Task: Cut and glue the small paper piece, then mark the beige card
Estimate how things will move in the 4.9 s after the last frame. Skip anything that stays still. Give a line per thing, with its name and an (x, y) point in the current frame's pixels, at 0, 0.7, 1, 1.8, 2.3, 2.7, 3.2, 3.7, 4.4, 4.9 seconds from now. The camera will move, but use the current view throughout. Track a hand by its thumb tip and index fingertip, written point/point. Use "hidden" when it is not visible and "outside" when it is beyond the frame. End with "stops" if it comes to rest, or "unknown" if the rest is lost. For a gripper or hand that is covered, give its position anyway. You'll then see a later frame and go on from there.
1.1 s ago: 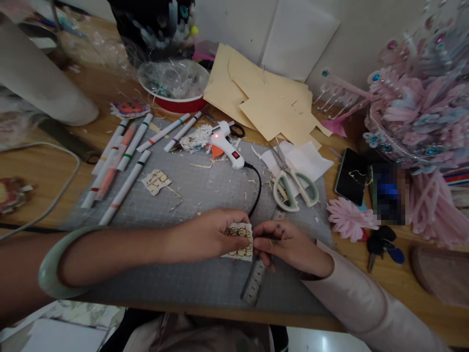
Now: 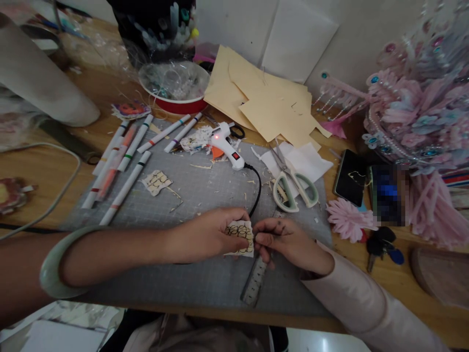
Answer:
right hand: (253, 236)/(254, 243) (253, 242)/(253, 246) (252, 244)/(253, 249) (248, 243)/(252, 245) (250, 242)/(251, 244) (250, 245)/(253, 248) (251, 245)/(252, 248) (246, 246)/(249, 248) (247, 245)/(253, 247) (253, 240)/(255, 242)

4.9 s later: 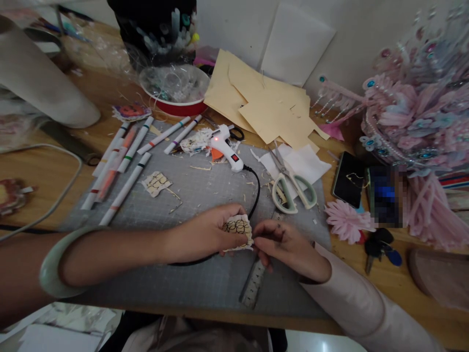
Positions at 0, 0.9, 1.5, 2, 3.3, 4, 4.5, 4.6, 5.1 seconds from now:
right hand: (252, 241)/(254, 243) (248, 247)/(251, 247) (251, 247)/(252, 247) (250, 249)/(253, 248) (251, 242)/(252, 251) (251, 244)/(253, 253) (248, 251)/(252, 251) (248, 246)/(252, 250) (252, 244)/(254, 251)

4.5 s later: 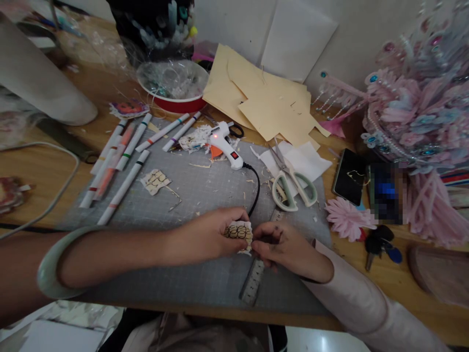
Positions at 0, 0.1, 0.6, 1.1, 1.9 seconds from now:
right hand: (248, 248)/(252, 248) (248, 244)/(252, 247) (251, 242)/(254, 249) (251, 244)/(253, 251) (257, 211)/(253, 216)

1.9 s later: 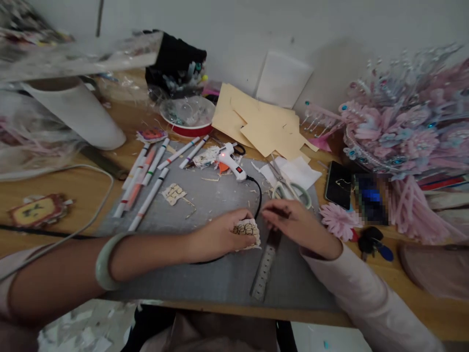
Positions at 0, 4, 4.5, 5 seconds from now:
small paper piece with black scale pattern: (248, 233) (239, 201) stops
white hot glue gun: (228, 159) hidden (292, 245) (291, 242)
left hand: (259, 240)/(252, 234) (243, 193)/(239, 202) stops

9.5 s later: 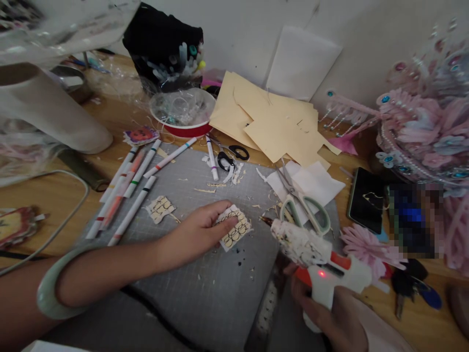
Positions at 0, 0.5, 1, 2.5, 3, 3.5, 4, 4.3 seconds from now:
small paper piece with black scale pattern: (233, 227) (233, 234) (234, 264) stops
white hot glue gun: (321, 262) (299, 225) (293, 218) stops
left hand: (241, 219)/(239, 226) (242, 226)/(235, 228) (254, 259)/(243, 251) (245, 259)/(243, 257) (248, 272)/(243, 268) (249, 266)/(243, 264) (250, 260)/(245, 256) (250, 260)/(244, 255)
right hand: (293, 285)/(286, 288) (290, 253)/(296, 264) (279, 288)/(272, 287) (250, 270)/(247, 269) (244, 276)/(249, 277) (247, 274)/(246, 273) (246, 275)/(244, 278) (248, 275)/(243, 279)

